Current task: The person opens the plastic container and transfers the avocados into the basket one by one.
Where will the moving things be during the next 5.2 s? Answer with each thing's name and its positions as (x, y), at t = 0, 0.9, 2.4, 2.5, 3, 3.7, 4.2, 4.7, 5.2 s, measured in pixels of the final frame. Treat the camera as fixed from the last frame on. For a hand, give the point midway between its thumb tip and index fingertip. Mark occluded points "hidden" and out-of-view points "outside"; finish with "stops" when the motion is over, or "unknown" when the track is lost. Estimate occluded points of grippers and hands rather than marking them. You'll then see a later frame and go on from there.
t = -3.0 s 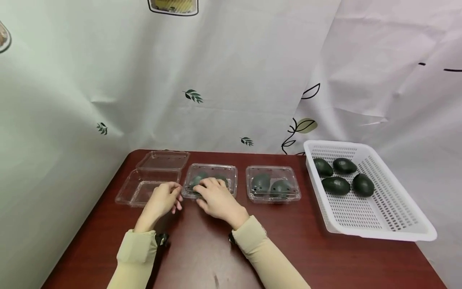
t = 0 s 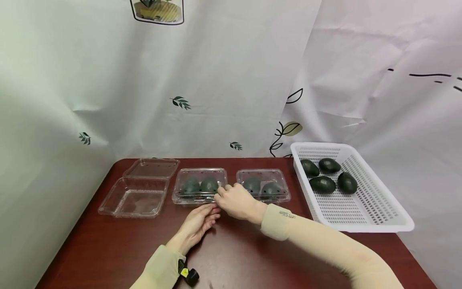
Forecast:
left hand: (210, 207) (218, 202) (170, 186) (168, 183) (170, 182) stops
right hand: (217, 202) (218, 200) (221, 182) (221, 181) (221, 181) (223, 162) (222, 153) (223, 148) (202, 168)

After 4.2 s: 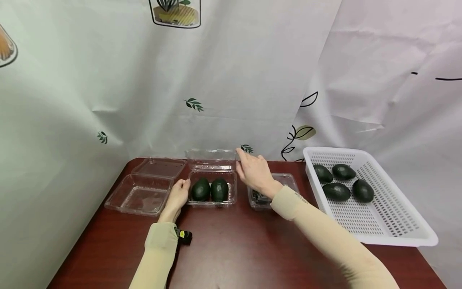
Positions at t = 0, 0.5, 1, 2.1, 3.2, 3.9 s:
dark green avocado: (201, 189) (201, 189) (201, 189) (198, 191) (199, 184) (245, 169)
right hand: (234, 156) (234, 151) (214, 170) (195, 192) (194, 188) (241, 174)

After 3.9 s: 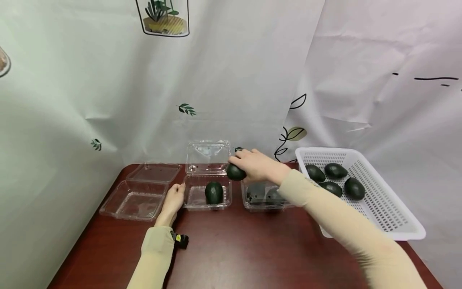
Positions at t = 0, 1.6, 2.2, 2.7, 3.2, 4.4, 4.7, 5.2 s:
dark green avocado: (237, 170) hidden (325, 204) (334, 206) stops

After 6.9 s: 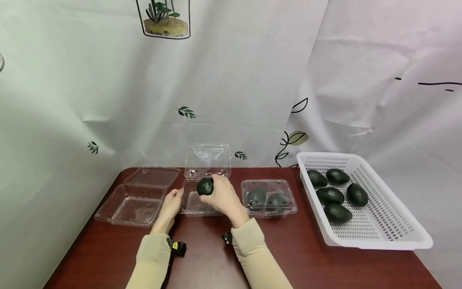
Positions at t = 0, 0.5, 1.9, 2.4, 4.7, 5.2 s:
dark green avocado: (206, 187) (210, 184) (263, 169) (306, 166) hidden (369, 219)
right hand: (201, 189) (205, 186) (258, 169) (303, 165) unknown

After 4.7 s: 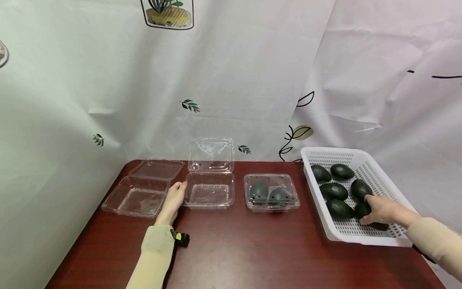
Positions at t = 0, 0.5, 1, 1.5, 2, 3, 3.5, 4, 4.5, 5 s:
left hand: (179, 188) (180, 188) (180, 186) (181, 175) (203, 175) (243, 182) (239, 187) (244, 204) (247, 209) (249, 209)

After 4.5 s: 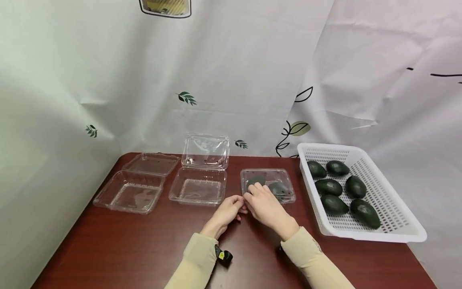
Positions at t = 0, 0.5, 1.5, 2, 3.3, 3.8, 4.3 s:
left hand: (242, 204) (244, 204) (243, 203) (257, 210) (292, 207) (294, 203) (300, 197)
right hand: (244, 204) (246, 202) (251, 190) (292, 195) (288, 206) unknown

